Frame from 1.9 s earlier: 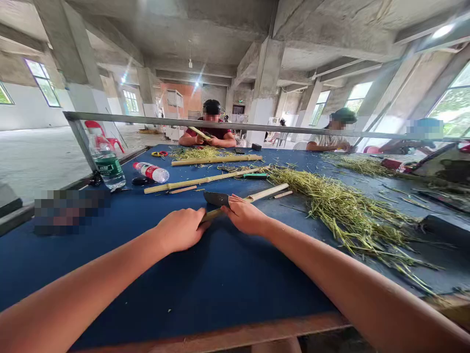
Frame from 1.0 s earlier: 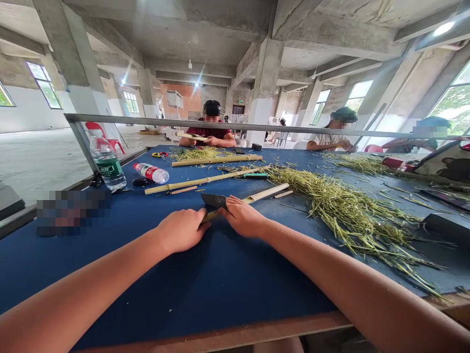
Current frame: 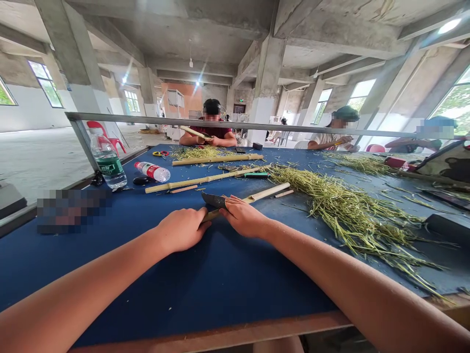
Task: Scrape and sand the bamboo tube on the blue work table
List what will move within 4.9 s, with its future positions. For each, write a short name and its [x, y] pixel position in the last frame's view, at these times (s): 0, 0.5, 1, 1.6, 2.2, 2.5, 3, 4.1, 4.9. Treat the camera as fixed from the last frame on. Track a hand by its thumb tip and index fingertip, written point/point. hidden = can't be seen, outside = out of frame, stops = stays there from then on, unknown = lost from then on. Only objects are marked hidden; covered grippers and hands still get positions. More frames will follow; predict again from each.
pale green bamboo tube: [249, 199] [249, 200] [253, 197] [247, 199] [247, 199] [225, 209] [219, 209] [224, 209] [223, 208]
dark sandpaper piece: [214, 200] [214, 201] [221, 195] [213, 202] [212, 202] [224, 194] [219, 196] stops
right hand: [220, 211]/[221, 217] [221, 210]/[222, 215] [225, 205]/[223, 207] [220, 210]/[217, 212] [219, 212]/[216, 214] [228, 202]/[225, 205] [225, 206]/[224, 210] [225, 213]/[228, 210] [225, 215]/[229, 211]

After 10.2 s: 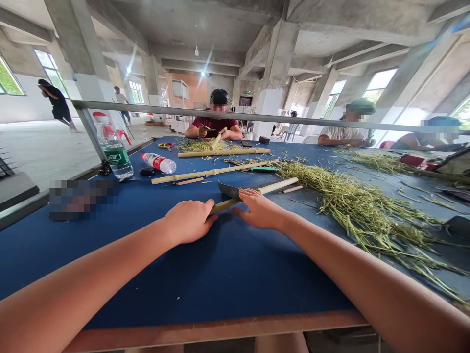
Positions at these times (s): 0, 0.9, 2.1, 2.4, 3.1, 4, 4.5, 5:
pale green bamboo tube: [232, 202] [223, 203] [236, 198] [252, 192] [241, 197] [239, 196] [233, 199] [228, 202]
dark sandpaper piece: [230, 190] [223, 191] [237, 186] [239, 185] [243, 183] [238, 184] [230, 189] [228, 191]
right hand: [232, 209]/[235, 204] [232, 202]/[227, 203] [240, 197]/[236, 198] unknown

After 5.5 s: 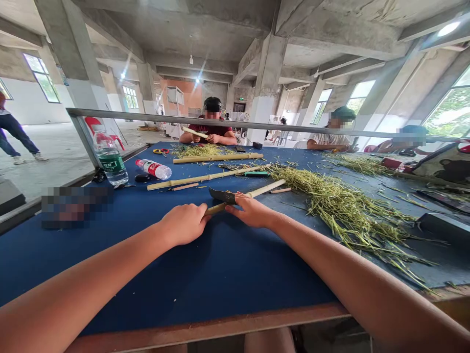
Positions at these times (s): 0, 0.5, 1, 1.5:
pale green bamboo tube: [222, 206] [222, 208] [244, 200] [240, 200]
dark sandpaper piece: [222, 196] [226, 198] [215, 204] [254, 182]
right hand: [226, 209]/[227, 209] [228, 207]/[229, 205] [219, 214]/[210, 201] [250, 190]/[248, 190]

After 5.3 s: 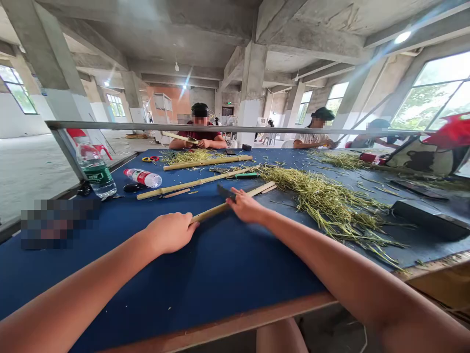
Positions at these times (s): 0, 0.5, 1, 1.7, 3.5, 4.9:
pale green bamboo tube: [222, 207] [227, 204] [238, 200] [227, 205] [216, 210] [226, 205]
dark sandpaper piece: [227, 193] [237, 186] hidden hidden [218, 198] hidden
right hand: [227, 201]/[225, 198] [235, 193]/[235, 194] unknown

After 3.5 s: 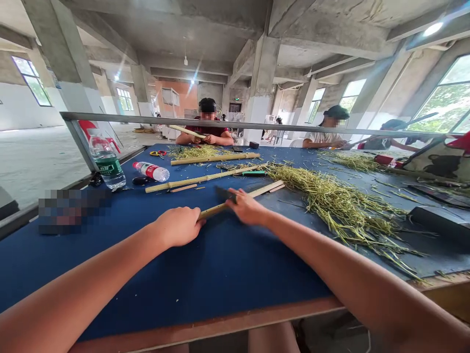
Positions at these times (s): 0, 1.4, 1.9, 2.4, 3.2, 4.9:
pale green bamboo tube: [222, 207] [233, 202] [241, 198] [231, 203] stops
dark sandpaper piece: [225, 194] hidden [209, 201] [243, 184] [253, 180] [235, 182]

